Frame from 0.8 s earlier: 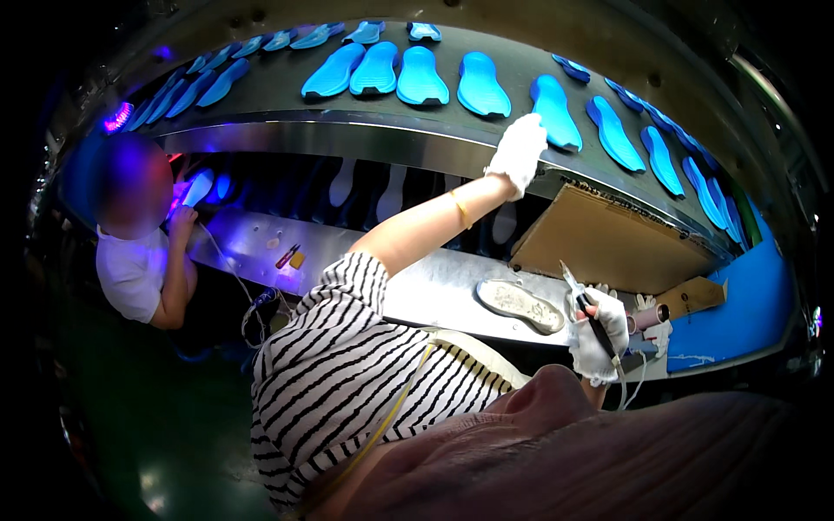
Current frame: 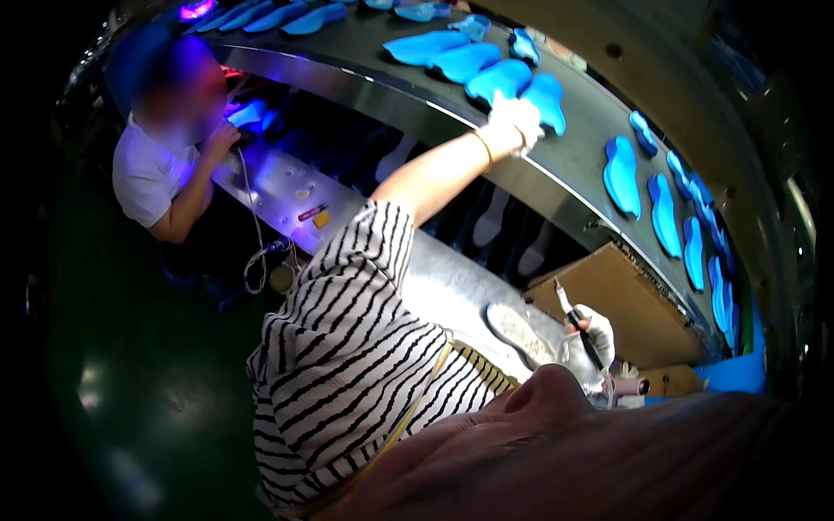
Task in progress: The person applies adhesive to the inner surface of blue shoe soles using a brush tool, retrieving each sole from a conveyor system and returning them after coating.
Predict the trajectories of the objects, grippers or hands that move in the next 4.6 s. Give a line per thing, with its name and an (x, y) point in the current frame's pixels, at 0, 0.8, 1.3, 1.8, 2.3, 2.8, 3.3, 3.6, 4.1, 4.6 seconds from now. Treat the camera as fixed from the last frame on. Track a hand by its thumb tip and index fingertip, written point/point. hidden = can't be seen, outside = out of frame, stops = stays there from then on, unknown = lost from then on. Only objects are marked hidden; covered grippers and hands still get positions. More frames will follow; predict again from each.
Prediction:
blue shoe sole: (543, 103) (512, 198) (492, 293) (507, 302) (491, 295) (510, 270) (513, 225) (536, 241) (529, 269) (527, 271)
black adhesive brush with hose: (577, 326) (585, 338) (555, 307) (557, 293) (517, 324) (526, 322) (523, 328) (521, 323) (523, 324) (545, 309)
left hand: (540, 137)/(524, 129) (487, 68)/(509, 118) (481, 221)/(519, 252) (500, 235)/(531, 257) (488, 222)/(518, 255) (479, 231)/(531, 263) (458, 198)/(542, 217) (497, 220)/(546, 234) (554, 243)/(544, 259) (556, 247)/(545, 252)
right hand: (571, 327)/(581, 324) (575, 330)/(588, 323) (547, 306)/(558, 298) (548, 290)/(561, 277) (504, 321)/(515, 315) (515, 318)/(524, 316) (517, 330)/(523, 322) (509, 328)/(512, 320) (512, 329)/(516, 321) (537, 314)/(542, 310)

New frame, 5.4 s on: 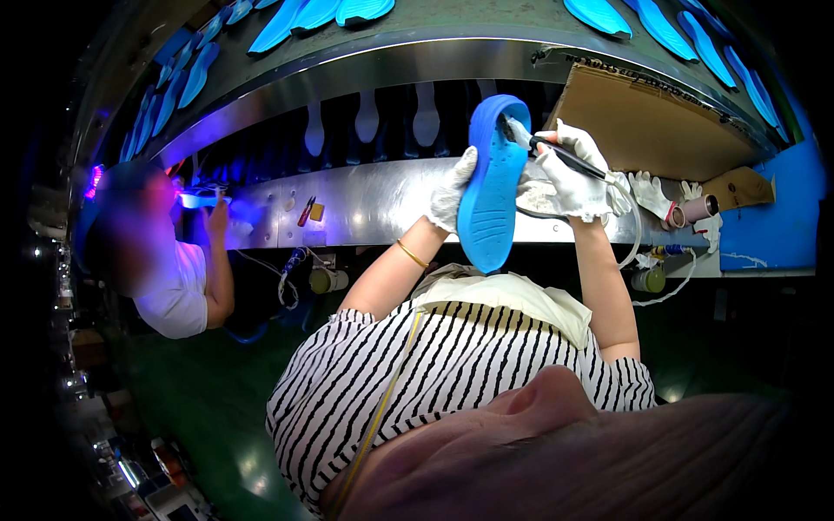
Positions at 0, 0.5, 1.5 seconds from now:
blue shoe sole: (494, 182) (484, 164) (482, 115)
black adhesive brush with hose: (556, 151) (517, 201) (541, 192)
left hand: (469, 145)/(513, 152) (438, 124)/(501, 124) (424, 126)/(499, 112)
right hand: (539, 151)/(546, 139) (504, 206)/(504, 185) (525, 195)/(528, 186)

